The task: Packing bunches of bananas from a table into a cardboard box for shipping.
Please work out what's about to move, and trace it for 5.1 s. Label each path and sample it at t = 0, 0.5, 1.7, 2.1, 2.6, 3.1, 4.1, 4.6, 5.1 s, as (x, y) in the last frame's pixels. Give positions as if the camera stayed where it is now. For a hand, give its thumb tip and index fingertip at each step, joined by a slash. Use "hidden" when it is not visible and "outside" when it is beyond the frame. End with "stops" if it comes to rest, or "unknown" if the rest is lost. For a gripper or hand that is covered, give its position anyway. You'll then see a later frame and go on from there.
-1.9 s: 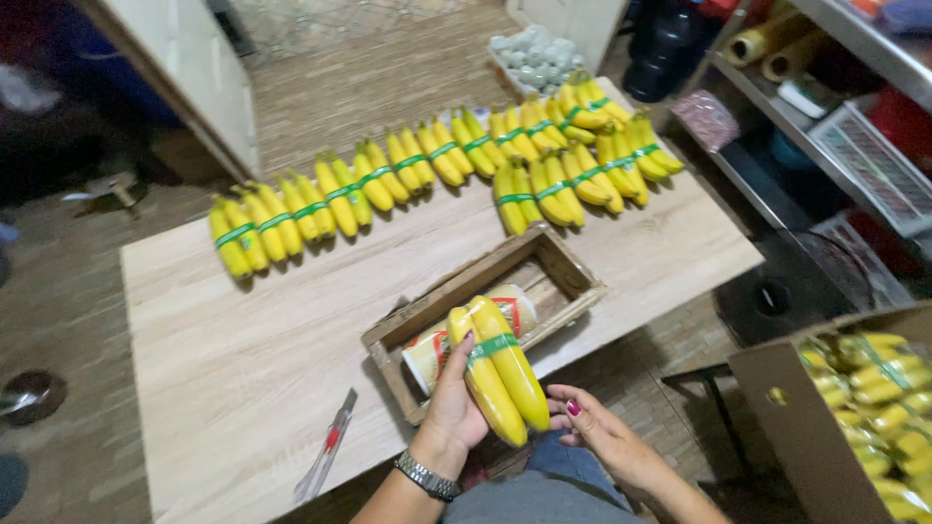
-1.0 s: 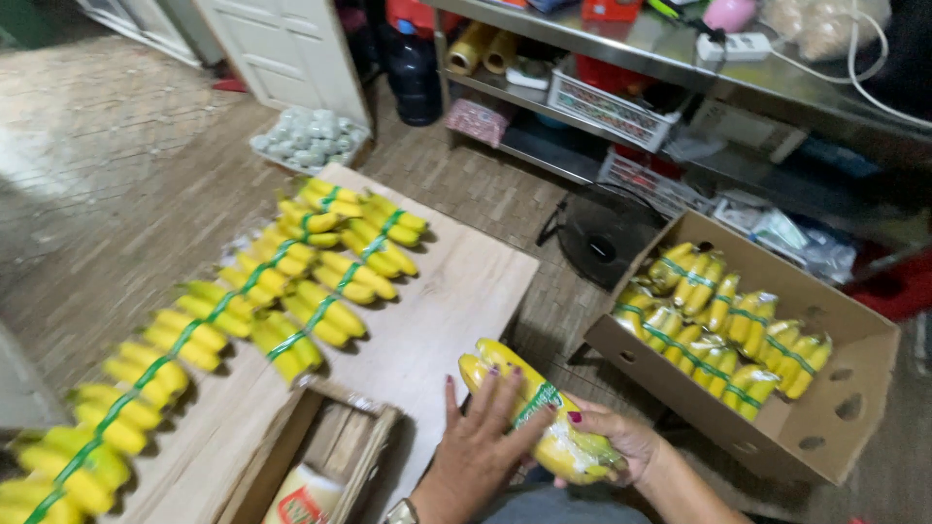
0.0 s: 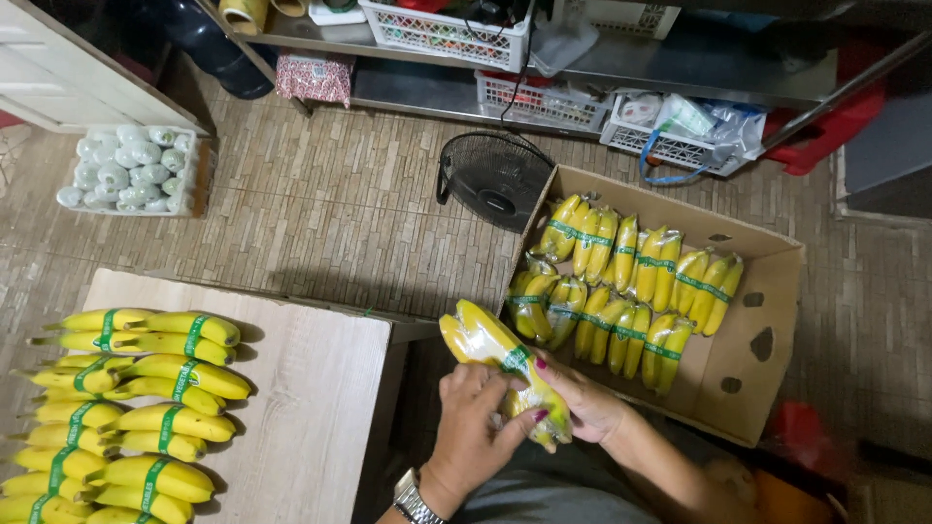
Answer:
wrapped banana bunch with green tape: (507, 370) (513, 351) (516, 321) (498, 317) (499, 312) (553, 317) (722, 351) (664, 340) (636, 339)
left hand: (542, 416)/(522, 388) (541, 394)/(527, 405) (538, 406)/(551, 406) (515, 408)/(512, 396) (506, 406)/(523, 387) (429, 370)/(412, 329) unknown
right hand: (536, 365)/(504, 355) (537, 363)/(522, 323) (539, 321)/(502, 329) (534, 326)/(478, 318) (536, 319)/(497, 313) (573, 337)/(537, 320) (721, 362)/(726, 363) (659, 337)/(651, 333) (616, 327)/(599, 327)

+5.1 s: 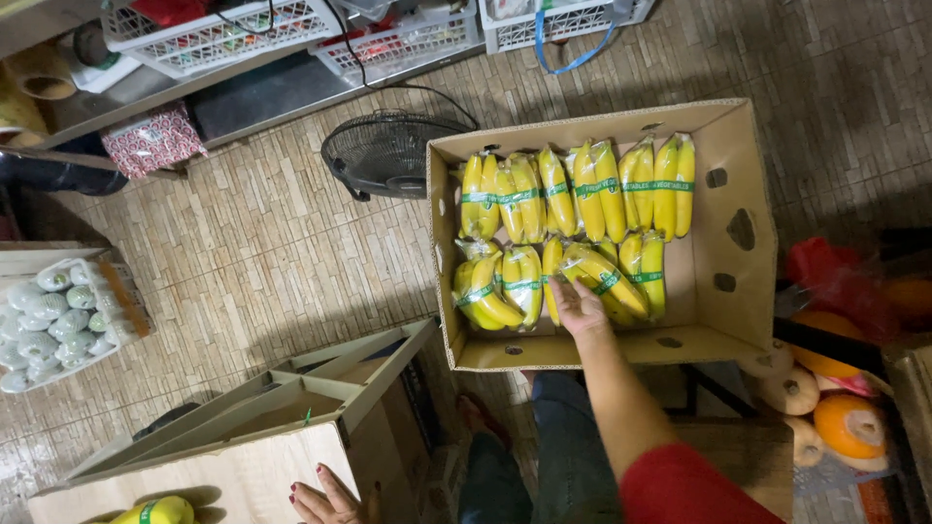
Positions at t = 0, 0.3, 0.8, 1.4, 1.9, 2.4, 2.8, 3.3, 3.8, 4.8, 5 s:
wrapped banana bunch with green tape: (604, 281) (594, 272) (627, 270) (687, 275) (628, 312) (505, 471) (541, 399) (703, 275) (683, 275) stops
left hand: (377, 481)/(319, 468) (377, 487)/(318, 466) (378, 485)/(320, 468) (376, 484)/(318, 463) (373, 480)/(315, 468) (501, 507)/(501, 452) (548, 454)/(546, 412) (541, 423)/(541, 413) (562, 417)/(560, 396) (585, 372)/(590, 356) (574, 376)/(574, 362)
right hand: (578, 279)/(561, 282) (576, 288)/(614, 255) (605, 295)/(625, 266) (662, 283)/(707, 263) (627, 337)/(619, 296) (543, 476)/(472, 462) (546, 389)/(539, 368) (709, 264)/(718, 254) (685, 262)/(696, 254) (587, 196)/(630, 179) (566, 201)/(622, 176)

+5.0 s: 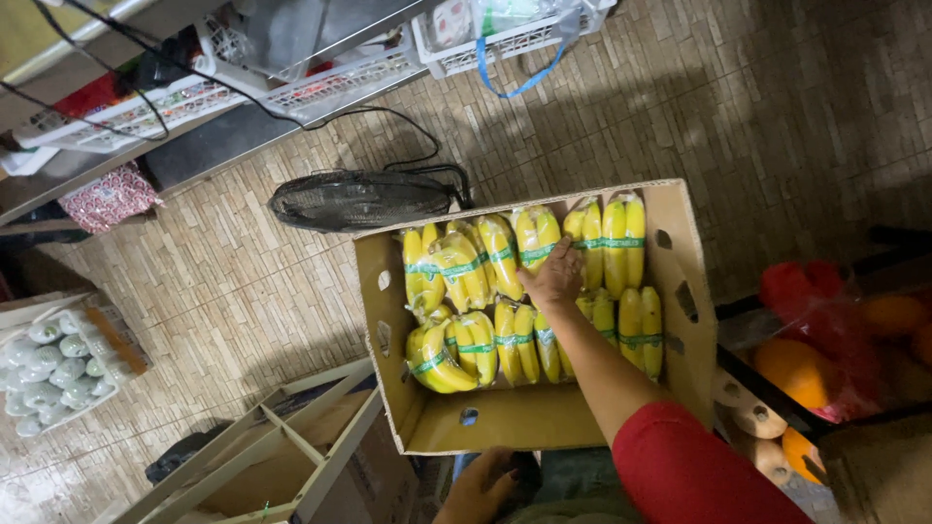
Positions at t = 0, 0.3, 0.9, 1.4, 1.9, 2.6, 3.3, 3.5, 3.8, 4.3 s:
wrapped pair of long bananas: (539, 247) (532, 264) (505, 457) (485, 467) (481, 464) (488, 477) (491, 483) (494, 481) (495, 476) (545, 314)
wrapped banana pair with green tape: (584, 240) (584, 240) (584, 240) (592, 248) (566, 249) (580, 256) stops
left hand: (515, 475)/(518, 457) (469, 441)/(472, 422) (489, 492)/(494, 453) (471, 492)/(480, 464) (472, 493)/(484, 466) (473, 502)/(482, 477) (477, 508)/(481, 492) (482, 508)/(489, 487) (485, 510)/(499, 477) (576, 333)/(561, 317)
right hand: (515, 267)/(571, 236) (524, 299)/(557, 253) (500, 453)/(477, 406) (581, 224)/(580, 219) (607, 242)/(597, 235) (591, 275)/(589, 288) (589, 268)/(594, 281) (580, 264)/(603, 274) (616, 272)/(619, 269) (571, 322)/(559, 323)

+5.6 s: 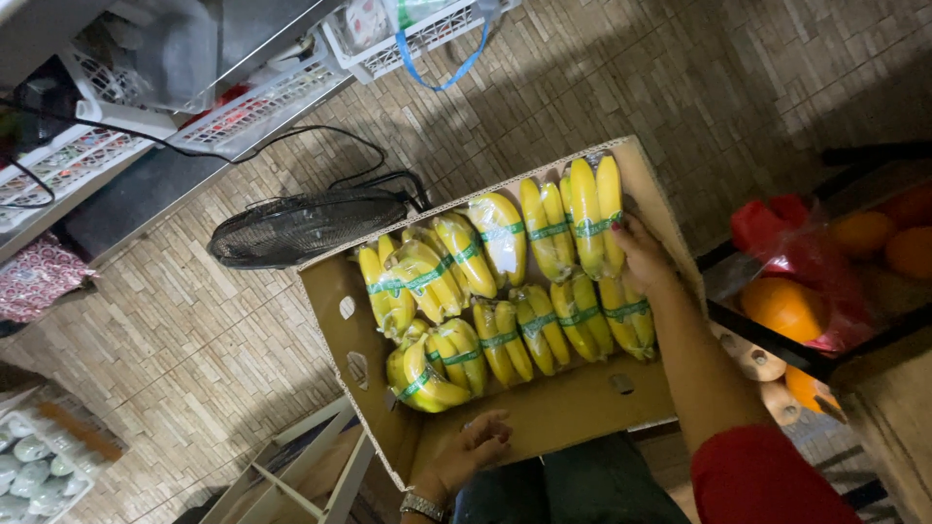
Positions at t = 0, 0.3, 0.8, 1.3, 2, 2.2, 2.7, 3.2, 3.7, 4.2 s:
wrapped pair of long bananas: (596, 218) (592, 218) (560, 220) stops
right hand: (615, 225)/(607, 210) (607, 222)/(610, 212) (502, 238)/(512, 213) (492, 216)/(504, 216) (510, 228)/(505, 205) (510, 226)/(500, 208) (497, 212)/(496, 190) (455, 264)/(477, 239) (461, 264)/(481, 239) (421, 275)/(441, 246)

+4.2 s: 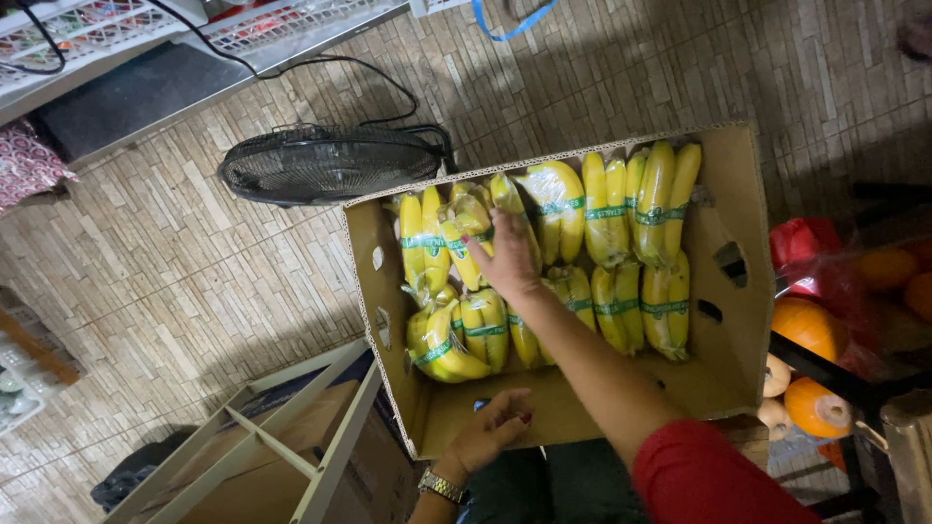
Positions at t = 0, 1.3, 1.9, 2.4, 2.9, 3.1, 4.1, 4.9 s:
wrapped small banana bunch with green tape: (470, 239) (599, 221) (646, 211) (602, 214) stops
wrapped banana bunch with green tape: (510, 204) (510, 204) (510, 204) (510, 204) (510, 204) (510, 204) (512, 226) (486, 318)
left hand: (525, 421)/(531, 394) (512, 431)/(506, 424) (511, 431)/(507, 427) (512, 429)/(507, 427) (512, 428)/(507, 426) (513, 429)/(508, 429) (513, 429)/(506, 430) (485, 350)/(482, 329)
right hand: (466, 237)/(490, 209) (604, 209)/(610, 204) (665, 196)/(659, 178) (603, 200)/(624, 188) (606, 193)/(637, 174) (582, 205)/(598, 197) (505, 247)/(535, 231) (510, 337)/(497, 325)

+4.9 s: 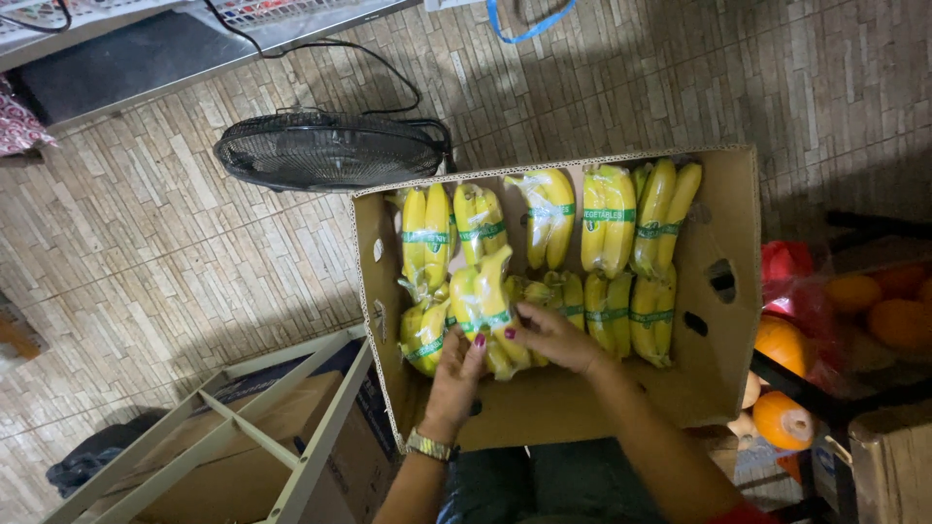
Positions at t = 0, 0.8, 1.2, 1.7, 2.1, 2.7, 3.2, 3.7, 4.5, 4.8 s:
wrapped banana bunch with green tape: (485, 311) (498, 379) (540, 385) (563, 258) (562, 228) (548, 226) stops
left hand: (483, 342)/(478, 322) (426, 335)/(468, 340) (529, 415)/(527, 376) (571, 268)/(549, 274) (571, 238)/(551, 235) (557, 232)/(517, 224) (561, 231)/(548, 221) (559, 227)/(531, 221) (506, 283)/(504, 270) (474, 403)/(482, 389)
right hand: (508, 331)/(494, 319) (524, 389)/(508, 364) (535, 382)/(533, 380) (645, 373)/(643, 355) (620, 409)/(615, 391) (621, 409)/(615, 390) (621, 409)/(615, 391) (607, 399)/(606, 381) (595, 379)/(590, 365) (629, 351)/(619, 345)

